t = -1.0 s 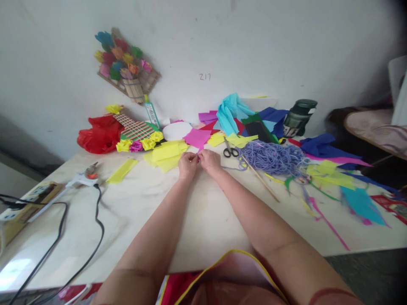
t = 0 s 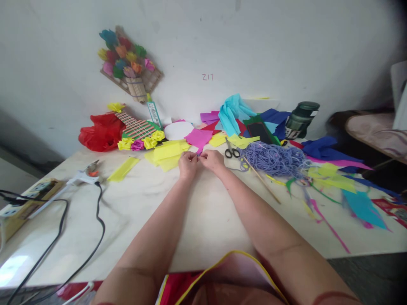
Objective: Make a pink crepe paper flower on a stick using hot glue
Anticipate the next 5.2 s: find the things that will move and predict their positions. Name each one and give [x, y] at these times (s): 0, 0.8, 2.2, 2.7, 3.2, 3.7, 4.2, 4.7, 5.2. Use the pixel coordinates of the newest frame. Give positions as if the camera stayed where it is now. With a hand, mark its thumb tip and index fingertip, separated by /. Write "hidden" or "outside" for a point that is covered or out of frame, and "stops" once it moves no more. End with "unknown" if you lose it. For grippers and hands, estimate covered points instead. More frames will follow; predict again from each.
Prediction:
purple yarn strand: [230, 168] [230, 168] [200, 161] [200, 161] [199, 158] stops

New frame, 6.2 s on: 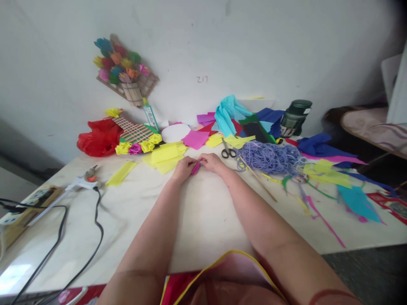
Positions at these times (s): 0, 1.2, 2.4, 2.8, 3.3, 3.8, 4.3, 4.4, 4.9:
folded pink crepe paper: [196, 168] [196, 166] [199, 163] [195, 163] [197, 163] [199, 160] [200, 158] [199, 159] [193, 163]
left hand: [196, 163]/[198, 163] [191, 161]/[191, 161] [193, 158]/[193, 163] [192, 156]/[192, 161] [192, 156]/[191, 160] [192, 155]/[190, 159] [196, 157]/[187, 164] [195, 157]/[186, 163] [192, 155]/[187, 160]
right hand: [201, 162]/[197, 162] [207, 165]/[197, 162] [203, 162]/[205, 166] [200, 162]/[201, 164] [201, 162]/[200, 162] [200, 158]/[204, 161] [202, 155]/[205, 159] [201, 154]/[204, 159] [197, 152]/[199, 158]

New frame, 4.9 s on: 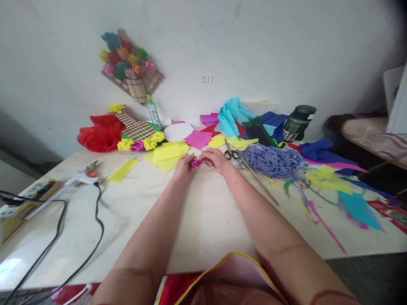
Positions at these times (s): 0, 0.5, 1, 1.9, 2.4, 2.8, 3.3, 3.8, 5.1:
folded pink crepe paper: [196, 163] [200, 166] [199, 163] [202, 167] [205, 166] [207, 167] [205, 168] [206, 162] [204, 161]
left hand: [195, 155]/[190, 160] [196, 152]/[187, 160] [199, 158]/[191, 163] [195, 160]/[191, 163] [193, 154]/[187, 160] [194, 153]/[190, 161] [198, 155]/[201, 161] [199, 161]/[201, 156] [198, 156]/[197, 159]
right hand: [201, 151]/[203, 158] [198, 151]/[204, 159] [199, 151]/[203, 158] [198, 161]/[200, 166] [199, 158]/[203, 164] [200, 162]/[204, 165] [200, 164]/[201, 167] [201, 157]/[206, 160] [202, 159]/[205, 157]

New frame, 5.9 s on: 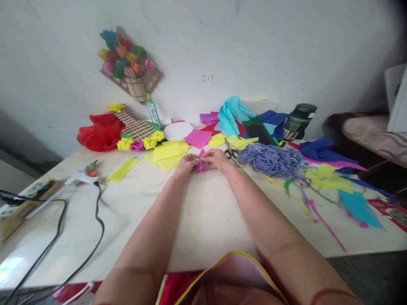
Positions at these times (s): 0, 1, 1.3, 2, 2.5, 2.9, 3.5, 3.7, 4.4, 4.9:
left hand: [201, 161]/[199, 158] [200, 159]/[199, 161] [199, 158]/[199, 160] [201, 160]/[201, 158] [200, 158]/[199, 156] [197, 156]/[197, 156] [198, 153]/[198, 157] [199, 155]/[197, 159] [188, 155]/[187, 155] [194, 150]/[197, 159]

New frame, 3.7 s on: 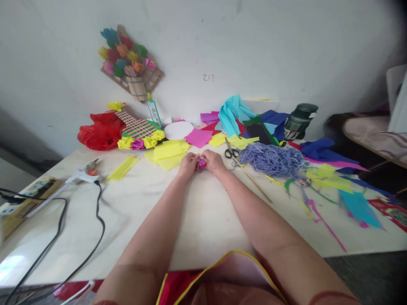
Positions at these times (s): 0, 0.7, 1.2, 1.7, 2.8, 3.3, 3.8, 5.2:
folded pink crepe paper: [202, 163] [196, 156] [198, 158] [198, 160] [199, 154] [207, 155] stops
left hand: [200, 154]/[198, 158] [189, 154]/[188, 155] [194, 149]/[197, 159] [197, 155]/[195, 159] [198, 151]/[197, 153] [192, 152]/[193, 158] [199, 158]/[199, 150] [201, 157]/[202, 158]

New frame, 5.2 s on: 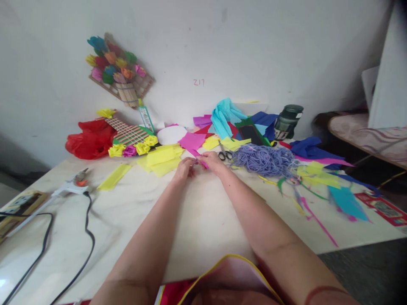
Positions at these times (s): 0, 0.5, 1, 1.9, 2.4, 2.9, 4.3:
purple yarn strand: [196, 163] [196, 163] [196, 162] [192, 163] [193, 164] [200, 166] [205, 160]
right hand: [195, 157]/[198, 161] [195, 159]/[196, 163] [196, 151]/[201, 158] [190, 161]/[193, 164] [196, 153]/[195, 162] [196, 157]/[201, 161] [222, 150]/[222, 152]

